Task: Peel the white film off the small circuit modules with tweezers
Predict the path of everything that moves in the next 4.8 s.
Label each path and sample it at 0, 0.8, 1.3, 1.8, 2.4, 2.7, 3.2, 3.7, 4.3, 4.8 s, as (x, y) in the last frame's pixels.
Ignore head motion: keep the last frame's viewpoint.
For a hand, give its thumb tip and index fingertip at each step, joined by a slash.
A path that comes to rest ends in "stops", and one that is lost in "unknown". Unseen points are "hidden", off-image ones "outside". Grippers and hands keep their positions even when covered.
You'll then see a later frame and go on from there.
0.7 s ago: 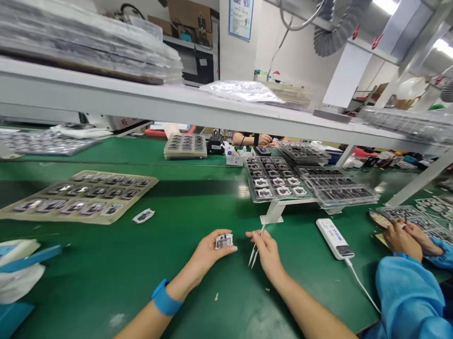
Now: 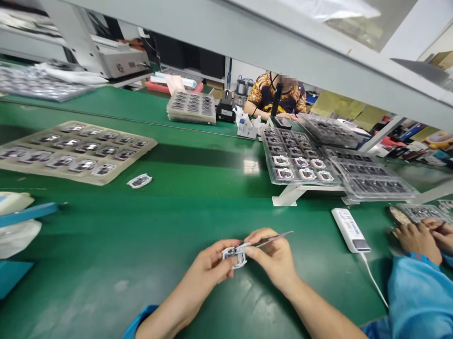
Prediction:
left hand: (241, 257)/(241, 247) (237, 248)/(241, 243) (239, 248)/(243, 245) (241, 247)/(244, 244) (244, 261)/(242, 244) (244, 262)/(243, 244) (243, 258)/(242, 243) (238, 247)/(239, 245) (239, 247)/(243, 248) (240, 255)/(245, 250)
right hand: (245, 251)/(250, 245) (247, 246)/(251, 246) (245, 246)/(250, 244) (244, 250)/(250, 249) (247, 244)/(252, 243) (249, 242)/(253, 243) (245, 245)/(251, 246) (245, 249)/(249, 249) (245, 247)/(249, 246) (246, 244)/(250, 244)

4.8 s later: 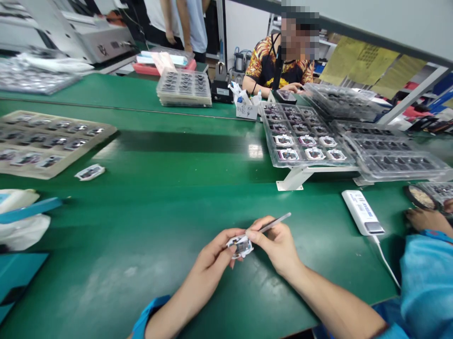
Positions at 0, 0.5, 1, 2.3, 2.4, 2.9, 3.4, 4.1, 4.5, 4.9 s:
metal tweezers: (268, 226) (268, 226) (270, 227) (269, 232) (270, 232) (270, 230) (278, 222) (271, 228) (276, 255) (275, 266)
small white circuit module: (240, 247) (241, 244) (242, 248) (238, 248) (239, 250) (244, 254) (236, 253) (234, 260) (225, 260) (221, 263)
left hand: (241, 243)/(247, 237) (242, 248)/(247, 235) (241, 252)/(249, 239) (238, 246)/(247, 245) (238, 248)/(247, 247) (242, 250)/(251, 243) (245, 240)/(242, 239) (240, 234)/(245, 239) (239, 233)/(241, 240) (240, 234)/(240, 241)
right hand: (246, 232)/(252, 232) (247, 232)/(253, 232) (248, 234)/(253, 236) (246, 241)/(250, 242) (245, 242)/(250, 242) (246, 241)/(252, 241) (262, 225)/(267, 222) (247, 235)/(252, 232) (243, 256)/(244, 256) (243, 262)/(237, 267)

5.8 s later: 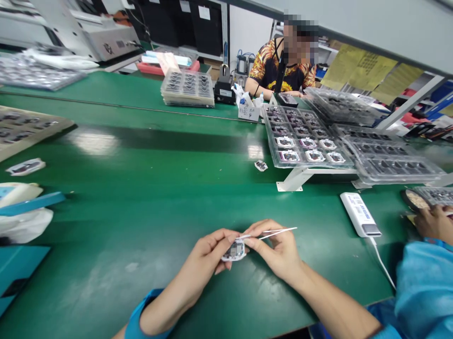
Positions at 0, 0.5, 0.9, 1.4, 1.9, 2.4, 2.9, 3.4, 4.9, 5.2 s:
metal tweezers: (270, 234) (272, 232) (270, 239) (269, 242) (272, 238) (270, 239) (265, 246) (286, 223) (274, 220) (270, 220)
small white circuit module: (234, 249) (236, 250) (238, 248) (239, 249) (248, 251) (208, 187) (174, 167) stops
small white circuit module: (260, 165) (260, 165) (260, 165) (260, 165) (260, 165) (260, 165) (260, 165) (254, 209) (243, 235) (245, 234)
left hand: (244, 234)/(242, 245) (244, 237)/(245, 245) (244, 239)/(244, 240) (243, 240)/(244, 242) (245, 246)/(246, 236) (213, 191)/(209, 185) (241, 163)/(240, 155) (251, 212)/(250, 196) (244, 234)/(245, 227) (245, 236)/(244, 229)
right hand: (245, 241)/(249, 240) (248, 239)/(252, 239) (247, 241)/(247, 243) (245, 244)/(246, 246) (248, 238)/(248, 242) (250, 240)/(251, 242) (245, 245)/(246, 246) (267, 222)/(269, 222) (254, 226)/(258, 226) (253, 226)/(257, 227)

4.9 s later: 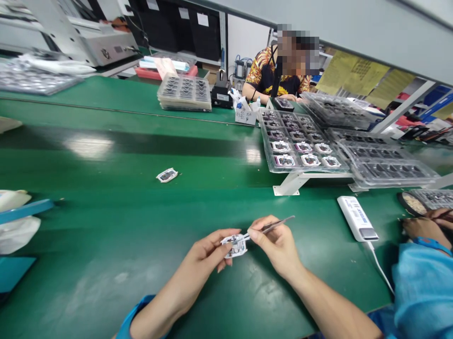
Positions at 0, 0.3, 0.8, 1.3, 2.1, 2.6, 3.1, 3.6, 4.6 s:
metal tweezers: (269, 227) (266, 227) (270, 237) (269, 228) (270, 228) (269, 232) stops
left hand: (239, 241)/(241, 234) (240, 244)/(240, 236) (241, 239)/(241, 239) (244, 249)/(241, 240) (246, 253)/(242, 238) (243, 241)/(241, 237) (235, 234)/(240, 237) (237, 242)/(242, 239) (239, 251)/(244, 240)
right hand: (249, 233)/(253, 233) (247, 234)/(252, 233) (244, 243)/(249, 242) (246, 236)/(252, 234) (249, 234)/(254, 234) (246, 235)/(249, 237) stops

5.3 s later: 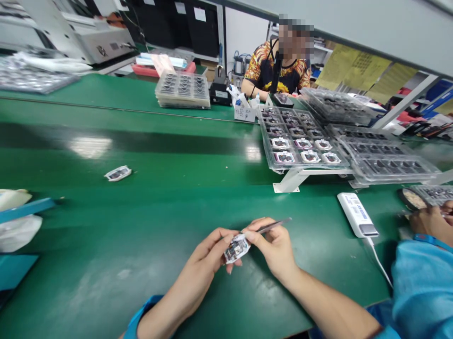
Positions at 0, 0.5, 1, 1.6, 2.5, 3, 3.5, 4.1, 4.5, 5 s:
metal tweezers: (267, 228) (271, 251) (268, 234) (268, 234) (271, 238) (263, 243) (266, 245) (272, 238) (272, 229) (263, 245)
small white circuit module: (237, 249) (230, 253) (231, 253) (232, 251) (235, 249) (218, 173) (199, 170) stops
small white circuit module: hidden hidden (269, 168) (269, 168) (269, 168) (269, 168) (268, 166) (249, 233) (237, 244) (234, 243)
left hand: (239, 232)/(242, 240) (237, 235)/(238, 243) (240, 237)/(240, 246) (242, 237)/(240, 246) (242, 257)/(242, 238) (223, 177)/(215, 168) (264, 169)/(262, 162) (248, 237)/(245, 215) (244, 247)/(246, 235) (246, 244)/(246, 236)
right hand: (245, 232)/(249, 231) (241, 251)/(242, 256) (246, 240)/(249, 241) (245, 240)/(248, 240) (244, 240)/(245, 244) (240, 242)/(244, 244) (246, 242)/(246, 242) (248, 236)/(247, 239) (250, 234)/(251, 232) (238, 245)/(239, 249)

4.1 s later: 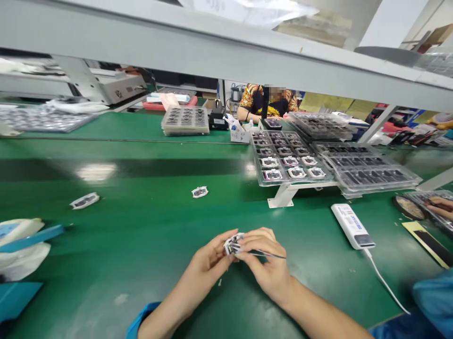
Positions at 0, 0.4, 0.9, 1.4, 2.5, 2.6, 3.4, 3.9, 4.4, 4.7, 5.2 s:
metal tweezers: (262, 252) (263, 244) (255, 260) (261, 237) (262, 238) (262, 238) (263, 238) (263, 242) (260, 244) (259, 240) (261, 239)
small white circuit module: (234, 245) (226, 258) (224, 257) (226, 255) (226, 254) (227, 254) (228, 253) (226, 254) (229, 255) stops
left hand: (241, 253)/(239, 232) (238, 264)/(240, 252) (239, 261)/(241, 253) (233, 251)/(236, 251) (236, 260)/(235, 250) (236, 260)/(236, 251) (236, 261)/(238, 251) (233, 252)/(235, 249) (230, 248)/(237, 250) (232, 251)/(237, 252) (233, 258)/(239, 254)
right hand: (240, 251)/(239, 254) (242, 249)/(244, 247) (231, 261)/(232, 265) (240, 245)/(245, 247) (241, 246)/(246, 244) (241, 246)/(247, 244) (242, 244)/(248, 244) (241, 248)/(243, 248) (238, 249)/(241, 250) (238, 248)/(243, 249) (240, 245)/(243, 247)

